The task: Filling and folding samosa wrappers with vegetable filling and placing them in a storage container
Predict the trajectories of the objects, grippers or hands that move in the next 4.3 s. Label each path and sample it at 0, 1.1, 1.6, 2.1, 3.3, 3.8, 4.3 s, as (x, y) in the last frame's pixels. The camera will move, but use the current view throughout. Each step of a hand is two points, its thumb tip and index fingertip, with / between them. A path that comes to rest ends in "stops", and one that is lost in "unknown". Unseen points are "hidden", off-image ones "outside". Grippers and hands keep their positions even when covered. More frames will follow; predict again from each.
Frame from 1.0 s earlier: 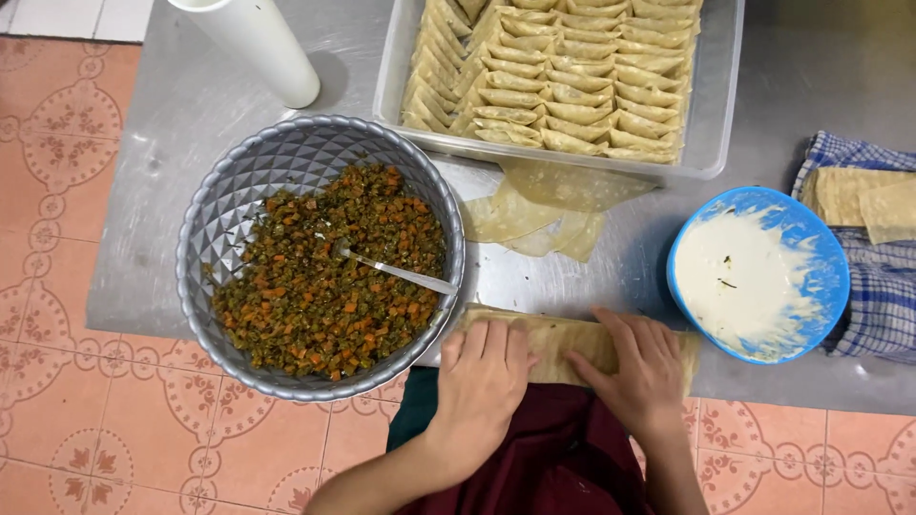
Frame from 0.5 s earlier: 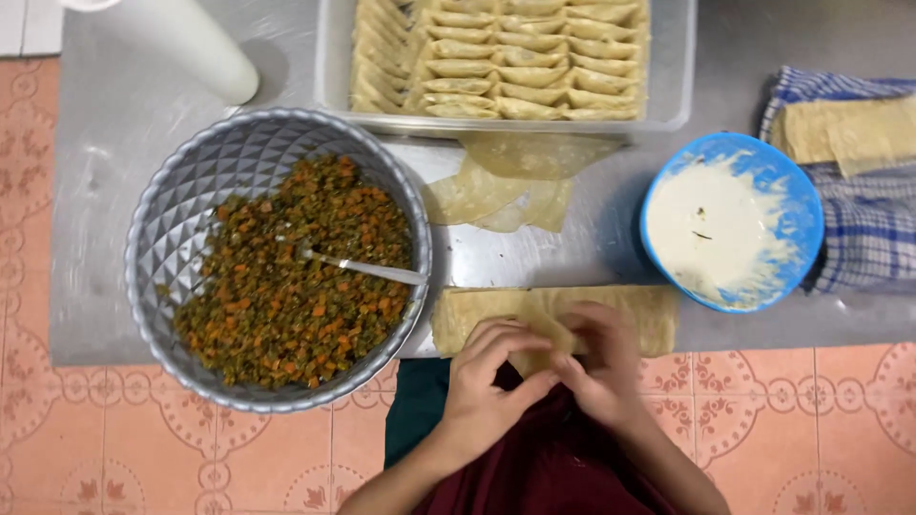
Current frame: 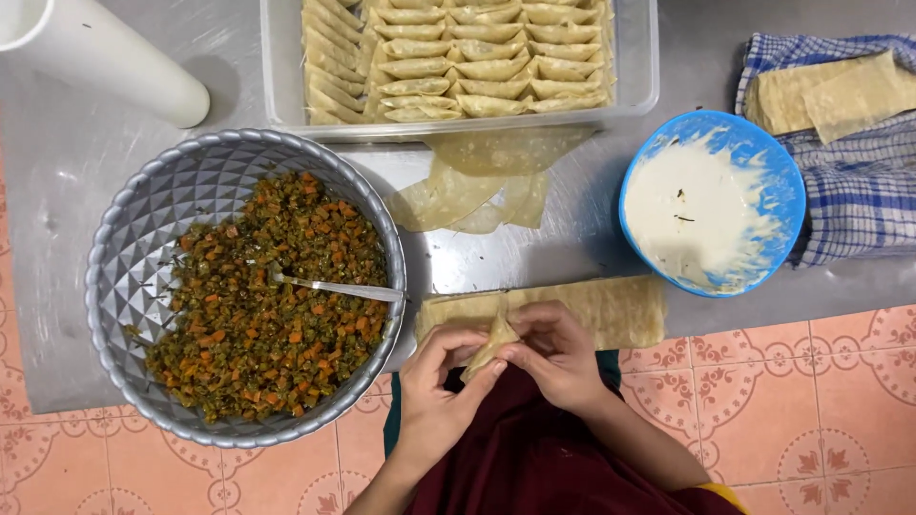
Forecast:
thin samosa wrapper: (494, 340) (494, 344) (530, 332) (569, 312) (638, 354) (631, 367) (660, 361)
left hand: (502, 362)/(487, 341) (505, 371)/(481, 336) (479, 361)/(469, 344) (563, 344)/(575, 322) (588, 354)/(594, 341) (605, 388)/(614, 377) (611, 385)/(652, 344)
right hand: (507, 351)/(519, 322) (505, 340)/(515, 320) (619, 334)/(640, 320) (586, 357)/(594, 336) (676, 337)/(689, 316) (640, 403)/(645, 330) (698, 443)/(693, 414)

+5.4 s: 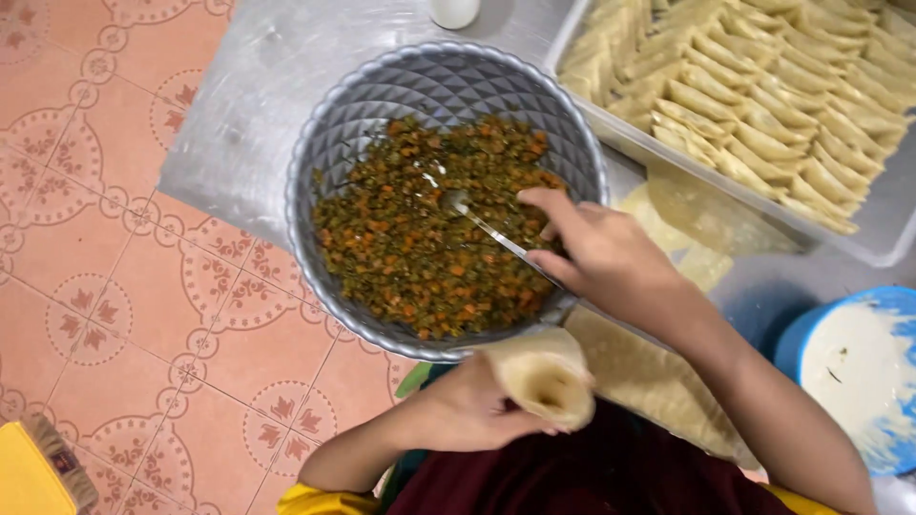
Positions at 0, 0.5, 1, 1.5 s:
thin samosa wrapper: (542, 378) (314, 223) (309, 231) (323, 234)
metal spoon: (504, 240) (492, 191) (480, 223) (536, 266)
left hand: (569, 419)/(582, 378) (385, 237)/(355, 193) (379, 240)/(346, 198) (374, 241)/(355, 198)
right hand: (538, 260)/(525, 199) (556, 165)/(522, 165) (536, 226)/(504, 221) (583, 279)/(585, 258)

